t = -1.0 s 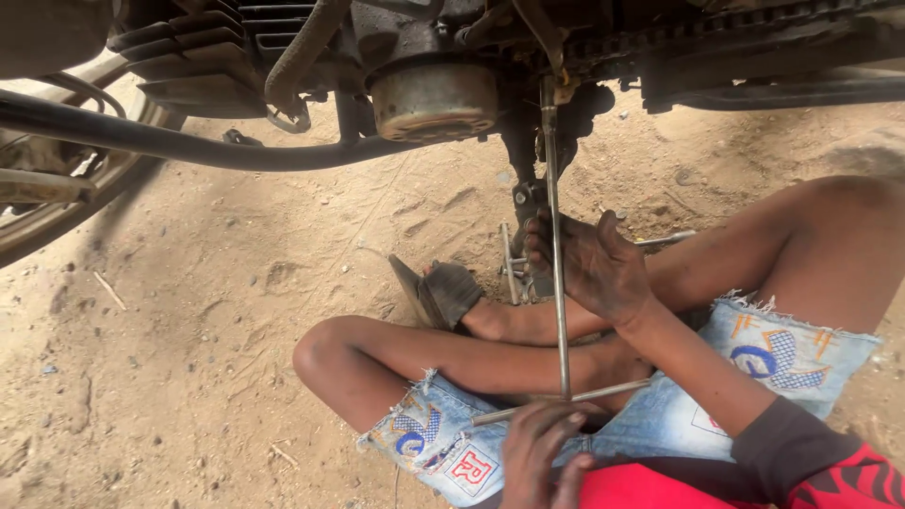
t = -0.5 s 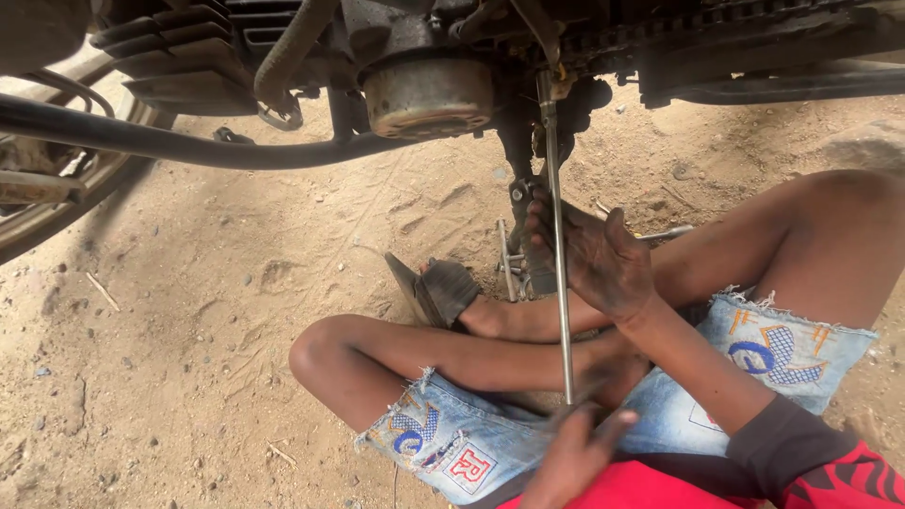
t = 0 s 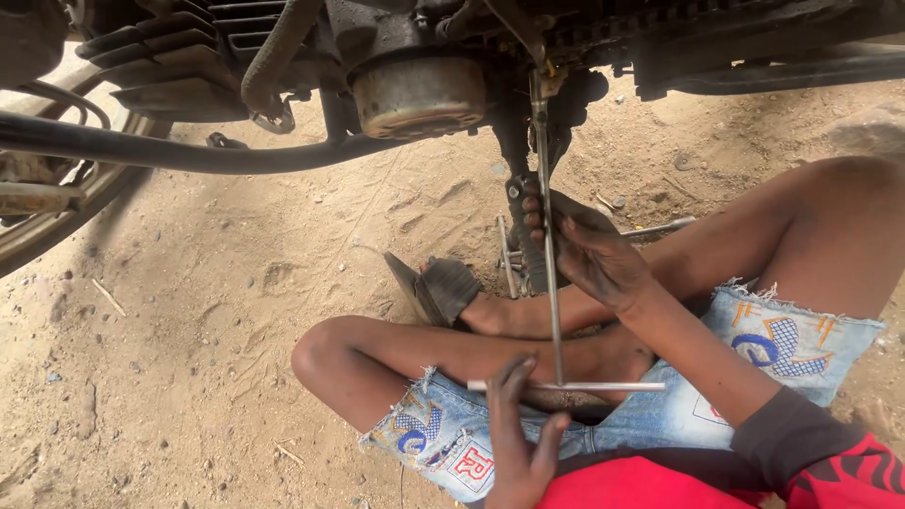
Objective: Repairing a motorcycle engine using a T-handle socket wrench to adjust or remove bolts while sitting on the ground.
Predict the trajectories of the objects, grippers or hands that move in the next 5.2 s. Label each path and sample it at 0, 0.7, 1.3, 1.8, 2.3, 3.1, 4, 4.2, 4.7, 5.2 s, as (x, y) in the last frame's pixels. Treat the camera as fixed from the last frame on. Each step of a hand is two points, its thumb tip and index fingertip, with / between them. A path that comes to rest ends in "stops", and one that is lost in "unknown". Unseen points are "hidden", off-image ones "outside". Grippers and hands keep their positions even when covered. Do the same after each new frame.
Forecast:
metal T-handle socket wrench: (549, 247) (554, 266) (579, 263) (582, 258) (581, 241) (586, 249) (586, 245) (591, 248) (583, 240) (587, 236)
left hand: (566, 428)/(537, 371) (611, 424)/(645, 408) unknown
right hand: (570, 220)/(532, 192) (593, 212)/(537, 182) (585, 206)/(561, 180) (583, 201)/(550, 177) (587, 200)/(554, 177) (590, 192)/(557, 163) (590, 187)/(556, 163) (592, 184)/(557, 163) (593, 201)/(582, 223) (596, 208)/(588, 227)

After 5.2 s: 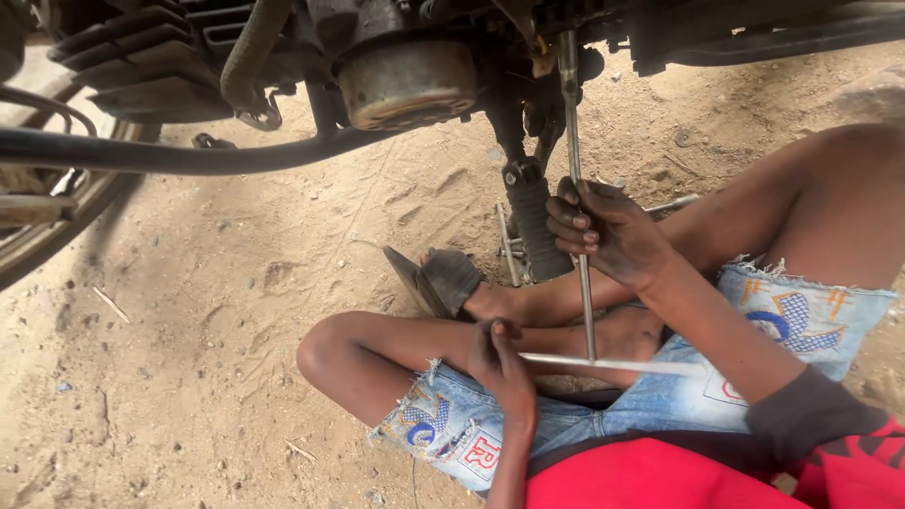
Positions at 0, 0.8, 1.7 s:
metal T-handle socket wrench: (578, 215) (579, 239) (612, 234)
left hand: (495, 325)/(507, 325) (711, 455)/(705, 372) (700, 403)/(684, 398)
right hand: (585, 185)/(578, 205) (582, 169)/(568, 184) (609, 152)/(589, 160)

